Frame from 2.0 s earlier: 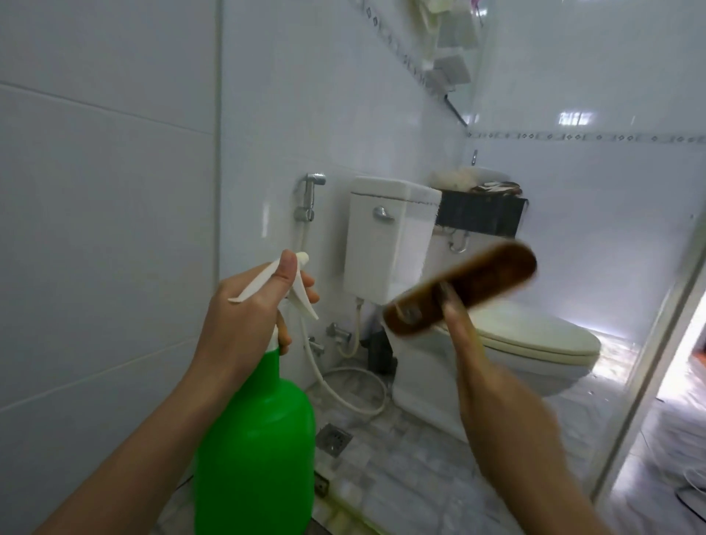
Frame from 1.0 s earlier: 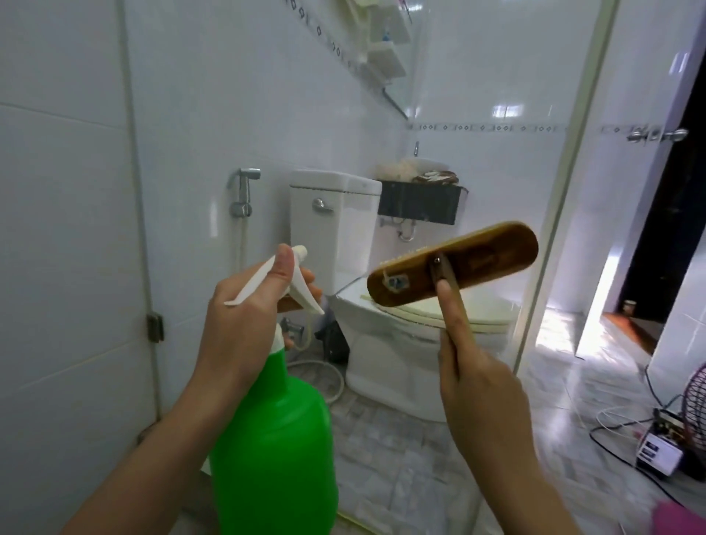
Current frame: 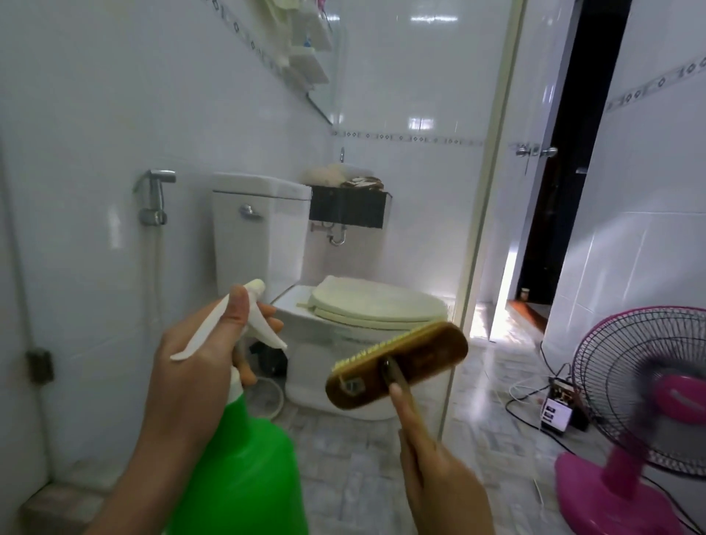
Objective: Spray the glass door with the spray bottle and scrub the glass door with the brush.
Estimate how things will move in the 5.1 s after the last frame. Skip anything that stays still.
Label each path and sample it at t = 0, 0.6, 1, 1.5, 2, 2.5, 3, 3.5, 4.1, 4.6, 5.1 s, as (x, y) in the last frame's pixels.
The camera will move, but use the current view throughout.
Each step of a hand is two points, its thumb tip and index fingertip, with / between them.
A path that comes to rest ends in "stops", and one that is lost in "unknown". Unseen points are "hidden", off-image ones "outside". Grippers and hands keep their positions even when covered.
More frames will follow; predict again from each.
left hand: (237, 281)/(273, 302) (227, 292)/(265, 323) (213, 309)/(243, 332) (180, 340)/(203, 354) (165, 351)/(198, 367) (211, 404)/(235, 424) (220, 434)/(239, 448) (225, 439)/(244, 455) (233, 491)/(251, 513) (180, 476)/(204, 478) (124, 521)/outside
right hand: (389, 461)/(396, 375) (370, 312)/(382, 256) (355, 335)/(366, 279) (325, 395)/(331, 340) (346, 506)/(353, 436) outside/(355, 488) outside/(362, 498) (365, 492)/(376, 442) outside/(372, 527) outside outside/(268, 484)

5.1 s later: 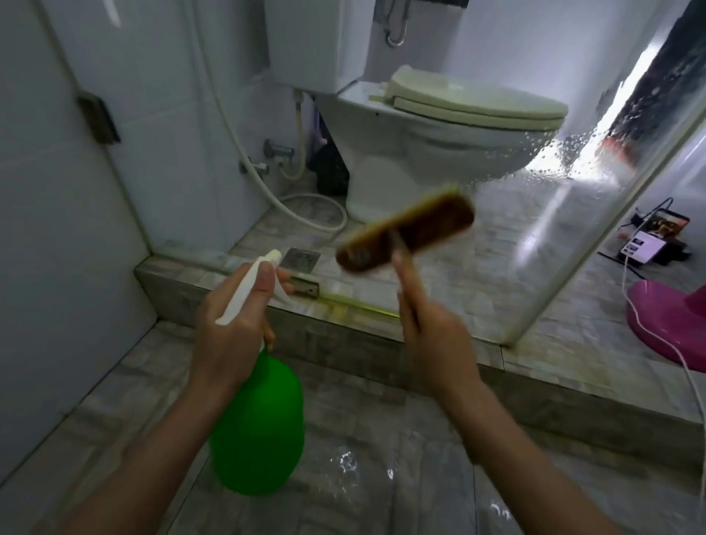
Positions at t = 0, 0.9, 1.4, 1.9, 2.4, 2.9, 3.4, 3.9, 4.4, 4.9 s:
left hand: (259, 260)/(288, 286) (154, 251)/(186, 257) (128, 236)/(166, 258) (95, 233)/(129, 234) (35, 230)/(80, 226) outside/(28, 206) outside/(24, 221) (34, 269)/(66, 258) (42, 288)/(74, 278) (18, 292)/(58, 283)
right hand: (395, 299)/(405, 246) (312, 221)/(299, 159) (281, 257)/(259, 208) (239, 222)/(252, 239) (192, 215)/(201, 218) (193, 210)/(200, 232) (182, 193)/(191, 217) (209, 271)/(208, 250) (173, 267)/(173, 251) (183, 272)/(183, 254)

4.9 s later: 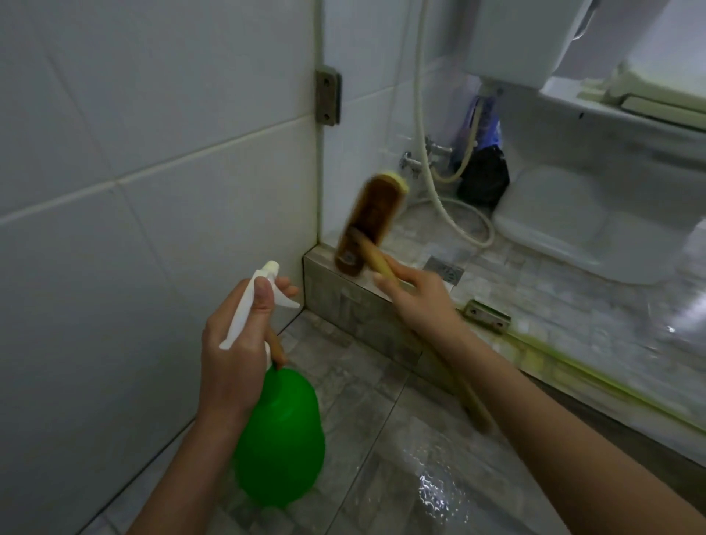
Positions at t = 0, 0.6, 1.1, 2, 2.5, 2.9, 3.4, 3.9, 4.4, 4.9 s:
left hand: (259, 277)/(297, 276) (297, 294)/(332, 300) (364, 310)/(393, 319) (547, 340)/(609, 359) (565, 350)/(609, 372) (605, 360)/(637, 372) (672, 363)/outside outside (528, 270)/(572, 290) (429, 287)/(485, 297)
right hand: (377, 276)/(374, 254) (466, 323)/(461, 298) (537, 364)/(523, 338) (652, 428)/(647, 389) outside/(700, 519) outside outside outside outside/(692, 337) (531, 268)/(522, 320)

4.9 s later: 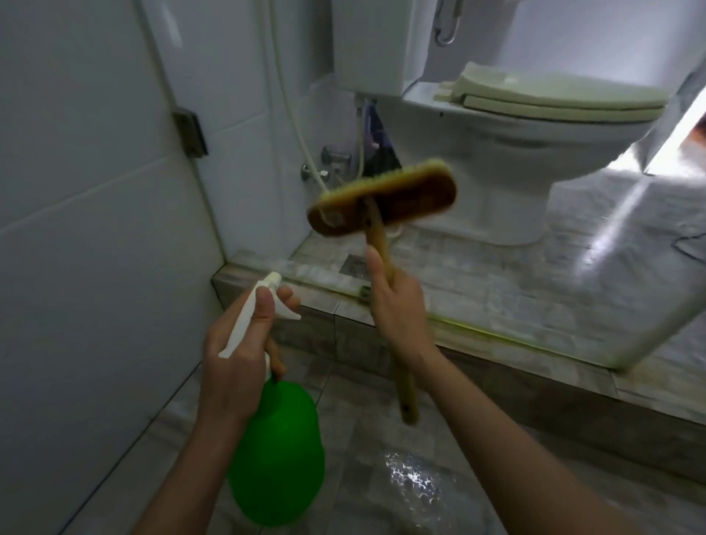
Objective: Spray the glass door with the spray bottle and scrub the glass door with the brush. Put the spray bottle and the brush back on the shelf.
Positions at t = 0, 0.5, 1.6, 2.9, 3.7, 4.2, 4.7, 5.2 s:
left hand: (262, 283)/(298, 282) (190, 294)/(220, 291) (320, 308)/(355, 324) (348, 299)/(353, 322) unknown
right hand: (367, 251)/(371, 294) (270, 282)/(282, 314) (498, 356)/(513, 404) (457, 337)/(476, 375) (597, 6)/(684, 47) unknown

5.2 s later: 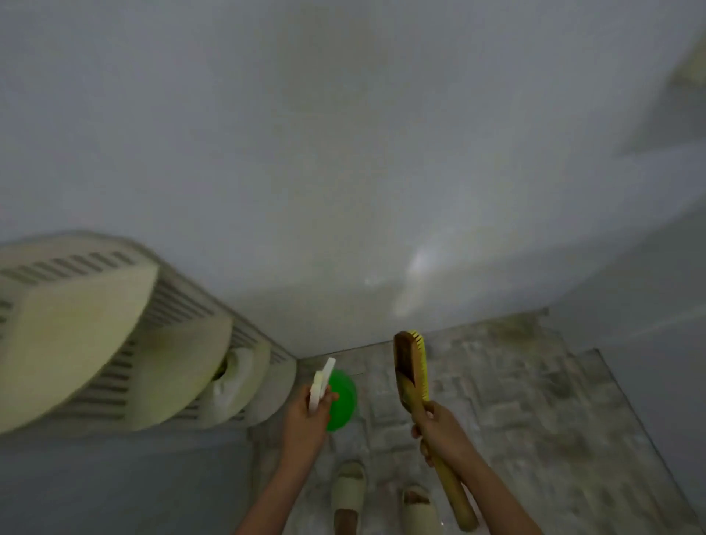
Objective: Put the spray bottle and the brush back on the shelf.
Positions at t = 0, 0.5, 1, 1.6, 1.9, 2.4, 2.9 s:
left hand: (331, 397)/(332, 392) (219, 444)/(210, 426) outside outside outside outside outside
right hand: (414, 407)/(411, 409) (320, 412)/(310, 385) (215, 387)/(221, 385) (185, 391)/(199, 379) (175, 390)/(189, 379) (184, 375)/(190, 366) (190, 353)/(193, 352)

